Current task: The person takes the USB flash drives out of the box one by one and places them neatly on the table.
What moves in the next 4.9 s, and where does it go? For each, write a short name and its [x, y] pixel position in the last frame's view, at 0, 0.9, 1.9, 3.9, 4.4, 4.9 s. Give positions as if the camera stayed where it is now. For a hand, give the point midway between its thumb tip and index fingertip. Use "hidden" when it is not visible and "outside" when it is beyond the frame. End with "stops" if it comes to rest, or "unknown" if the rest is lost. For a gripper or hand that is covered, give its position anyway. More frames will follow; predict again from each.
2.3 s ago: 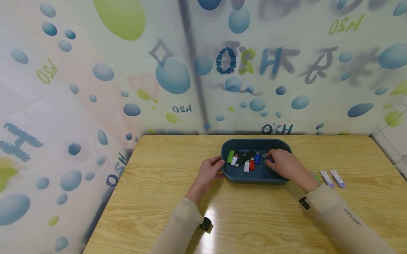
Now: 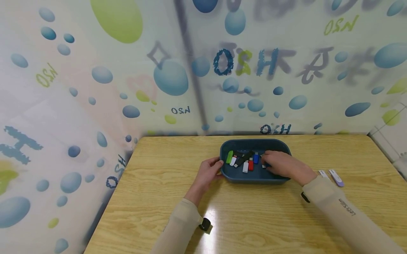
blue USB flash drive: [266, 166] [284, 160] [323, 157] hidden hidden [348, 178]
right hand: [261, 168] [277, 162] [316, 160] unknown

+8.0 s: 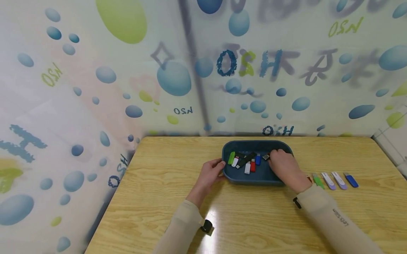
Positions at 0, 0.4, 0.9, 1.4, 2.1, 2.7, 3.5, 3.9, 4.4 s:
red USB flash drive: hidden hidden hidden hidden [275, 157] [293, 157] [332, 158] [350, 161] [364, 169]
right hand: [268, 161] [270, 160] [270, 159] [271, 161] [271, 158] [286, 158] [321, 158] [338, 162] [357, 169]

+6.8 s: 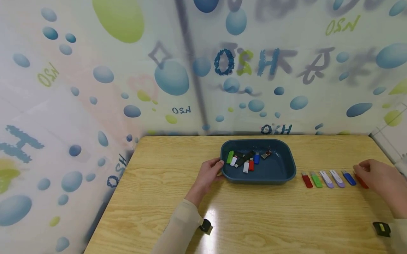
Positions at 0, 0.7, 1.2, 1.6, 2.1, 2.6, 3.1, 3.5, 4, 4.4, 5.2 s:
small black USB flash drive: [266, 155] [266, 155] [266, 155] [266, 155] [263, 156] [264, 155] [265, 154] [266, 154] [267, 152] [273, 150] [297, 147]
right hand: [357, 167] [303, 153] [277, 148] [266, 154] [265, 158] [263, 157] [264, 156] [265, 157] [267, 158] [269, 155] [291, 151]

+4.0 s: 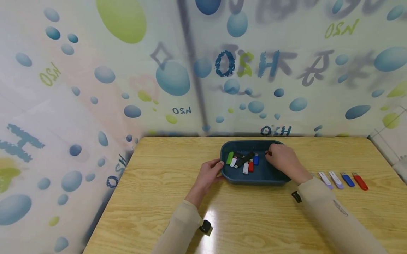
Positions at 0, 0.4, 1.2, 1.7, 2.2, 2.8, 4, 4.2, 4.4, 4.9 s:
small black USB flash drive: [267, 153] [273, 151] [297, 149] [306, 152] [303, 158] [299, 162] hidden hidden [301, 164] [301, 164]
right hand: [266, 158] [269, 156] [291, 152] [302, 155] [299, 163] [296, 166] [277, 151] [266, 155] [259, 156] [256, 159]

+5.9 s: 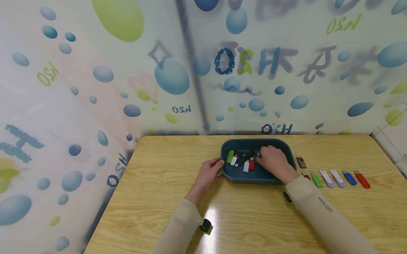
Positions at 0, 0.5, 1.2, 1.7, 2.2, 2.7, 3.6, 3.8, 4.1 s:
short blue USB flash drive: [259, 155] [258, 155] [259, 155] [266, 150] [278, 148] [297, 147] [312, 152] [313, 153] [313, 155]
right hand: [257, 160] [256, 159] [259, 160] [262, 153] [274, 151] [292, 149] [309, 155] [310, 156] [309, 160]

